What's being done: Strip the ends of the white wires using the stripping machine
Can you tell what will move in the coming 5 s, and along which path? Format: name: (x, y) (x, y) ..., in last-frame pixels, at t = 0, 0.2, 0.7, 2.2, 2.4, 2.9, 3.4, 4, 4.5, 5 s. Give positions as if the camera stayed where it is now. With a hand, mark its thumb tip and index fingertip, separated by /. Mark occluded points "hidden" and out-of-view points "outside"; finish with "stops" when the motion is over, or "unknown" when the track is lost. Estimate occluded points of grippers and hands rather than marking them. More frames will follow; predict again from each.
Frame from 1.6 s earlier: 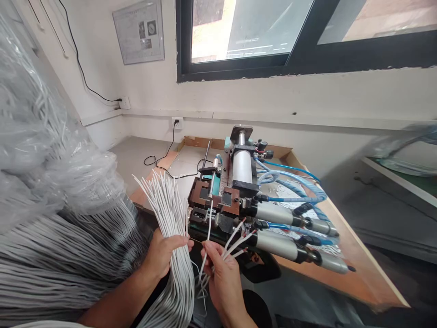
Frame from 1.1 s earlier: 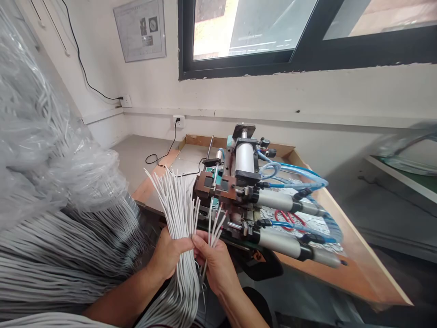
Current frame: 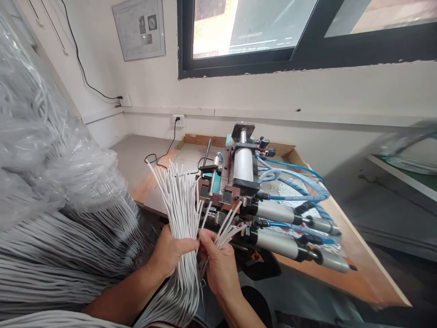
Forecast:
large bundle of white wires: (184, 232) (180, 230) (178, 228) (178, 234) (177, 233) (180, 235) (174, 231) (171, 231) (172, 235) (174, 234)
small bunch of white wires: (221, 239) (227, 237) (225, 231) (226, 246) (228, 246) (217, 239) (228, 242) (225, 240) hidden hidden
left hand: (199, 243)/(200, 236) (194, 239)/(194, 234) (193, 236)/(192, 228) (195, 245)/(195, 236) (192, 243)/(191, 236) (196, 247)/(196, 236) (189, 240)/(187, 233) (186, 237)/(183, 231) (186, 239)/(185, 233) (188, 238)/(186, 230)
right hand: (203, 231)/(199, 235) (210, 227)/(206, 230) (205, 222)/(202, 226) (206, 237)/(204, 241) (206, 238)/(203, 243) (196, 239)/(194, 241) (208, 231)/(208, 236) (206, 241)/(203, 248) (194, 253)/(184, 249) (191, 254)/(185, 256)

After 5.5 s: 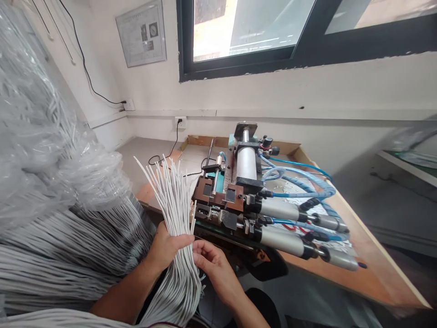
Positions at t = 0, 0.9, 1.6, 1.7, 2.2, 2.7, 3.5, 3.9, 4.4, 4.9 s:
large bundle of white wires: (180, 231) (178, 224) (182, 223) (181, 221) (181, 218) (182, 217) (180, 230) (180, 229) (177, 226) (185, 232)
small bunch of white wires: hidden hidden (212, 228) (213, 228) (214, 224) (211, 224) (218, 244) (220, 244) (220, 236) (219, 239)
left hand: (192, 238)/(191, 226) (191, 231)/(190, 221) (195, 230)/(194, 219) (195, 228)/(193, 219) (194, 223)/(192, 217) (195, 222)/(193, 207) (194, 236)/(193, 232) (191, 235)/(190, 228) (189, 233)/(187, 222) (198, 244)/(197, 233)
right hand: (194, 254)/(192, 255) (197, 246)/(194, 250) (209, 233)/(204, 238) (212, 230)/(207, 234) (214, 226)/(211, 232) (211, 223)/(210, 228) (205, 239)/(201, 243) (209, 236)/(203, 239) (210, 229)/(204, 233) (201, 231)/(198, 235)

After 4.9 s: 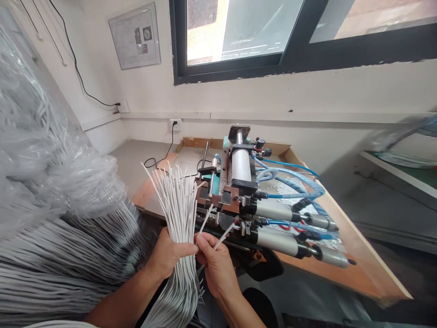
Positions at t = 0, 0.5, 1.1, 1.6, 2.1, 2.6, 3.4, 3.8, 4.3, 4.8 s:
large bundle of white wires: (182, 237) (180, 234) (180, 233) (185, 238) (181, 238) (180, 239) (178, 242) (180, 246) (176, 246) (180, 246)
small bunch of white wires: (217, 242) (222, 238) (225, 241) (215, 234) (225, 240) (226, 244) (225, 250) (221, 234) (226, 255) (214, 242)
left hand: (196, 248)/(195, 237) (193, 240)/(190, 230) (194, 242)/(192, 228) (198, 249)/(200, 235) (194, 248)/(192, 239) (194, 246)/(192, 235) (193, 250)/(192, 244) (196, 258)/(196, 240) (191, 254)/(188, 246) (195, 261)/(196, 245)
right hand: (199, 235)/(196, 239) (208, 224)/(203, 227) (209, 226)/(208, 232) (201, 228)/(198, 233) (207, 231)/(205, 236) (208, 233)/(205, 237) (206, 239)/(204, 243) (204, 230)/(199, 234) (207, 245)/(202, 248) (199, 242)/(195, 242)

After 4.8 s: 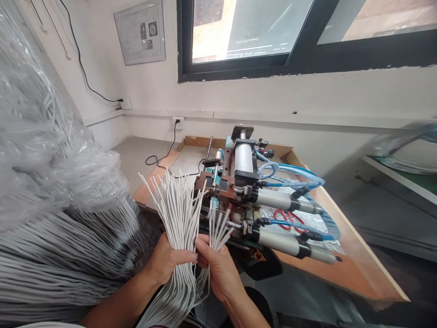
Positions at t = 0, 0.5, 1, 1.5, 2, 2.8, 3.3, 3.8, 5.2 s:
large bundle of white wires: (182, 242) (180, 239) (182, 240) (181, 240) (178, 240) (179, 236) (180, 238) (180, 234) (178, 234)
small bunch of white wires: (216, 240) (231, 235) (221, 239) (226, 234) (228, 252) (231, 239) (221, 232) (230, 233) (228, 231)
left hand: (197, 257)/(198, 242) (194, 247)/(191, 238) (197, 251)/(197, 240) (196, 251)/(193, 241) (193, 248)/(192, 242) (194, 243)/(191, 236) (197, 250)/(196, 241) (194, 240)/(191, 233) (193, 242)/(190, 235)
right hand: (201, 239)/(196, 239) (211, 226)/(210, 231) (205, 231)/(204, 237) (208, 225)/(206, 230) (208, 244)/(203, 248) (213, 231)/(209, 231) (203, 230)/(198, 232) (210, 224)/(210, 227) (208, 221)/(207, 227)

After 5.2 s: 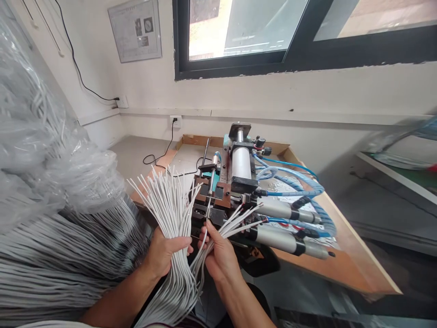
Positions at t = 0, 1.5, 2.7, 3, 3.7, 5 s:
large bundle of white wires: (176, 234) (174, 239) (165, 235) (167, 237) (175, 238) (171, 234)
small bunch of white wires: (226, 230) (229, 248) (226, 259) (231, 259) hidden (206, 229)
left hand: (191, 241)/(188, 234) (191, 245)/(189, 238) (182, 239)/(179, 233) (184, 239)/(179, 234) (193, 246)/(189, 239) (187, 235)/(182, 231)
right hand: (206, 221)/(206, 226) (211, 239)/(210, 243) (205, 253)/(204, 257) (208, 254)/(208, 265) (205, 253)/(204, 252) (208, 222)/(199, 227)

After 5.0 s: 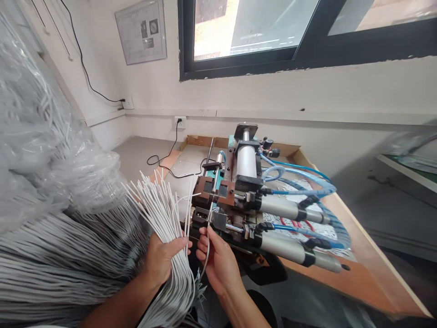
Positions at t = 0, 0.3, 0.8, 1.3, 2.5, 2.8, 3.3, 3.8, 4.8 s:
large bundle of white wires: (172, 237) (178, 245) (164, 242) (177, 247) (177, 246) (165, 242) (163, 241) (158, 248) (172, 260)
small bunch of white wires: (208, 232) (215, 242) (220, 253) (219, 248) (217, 246) (230, 249) (227, 239) (203, 276) (202, 289)
left hand: (188, 238)/(183, 234) (195, 249)/(193, 242) (182, 242)/(177, 237) (194, 252)/(189, 248) (195, 250)/(190, 249) (185, 243)/(180, 240) (183, 239)/(177, 237) (176, 246)/(176, 242) (193, 265)/(189, 258)
right hand: (210, 226)/(201, 230) (201, 237)/(198, 237) (208, 248)/(203, 251) (201, 242)/(197, 245) (195, 241)/(192, 242) (210, 235)/(209, 243) (209, 228)/(207, 230) (187, 279)/(183, 286) (200, 290)/outside

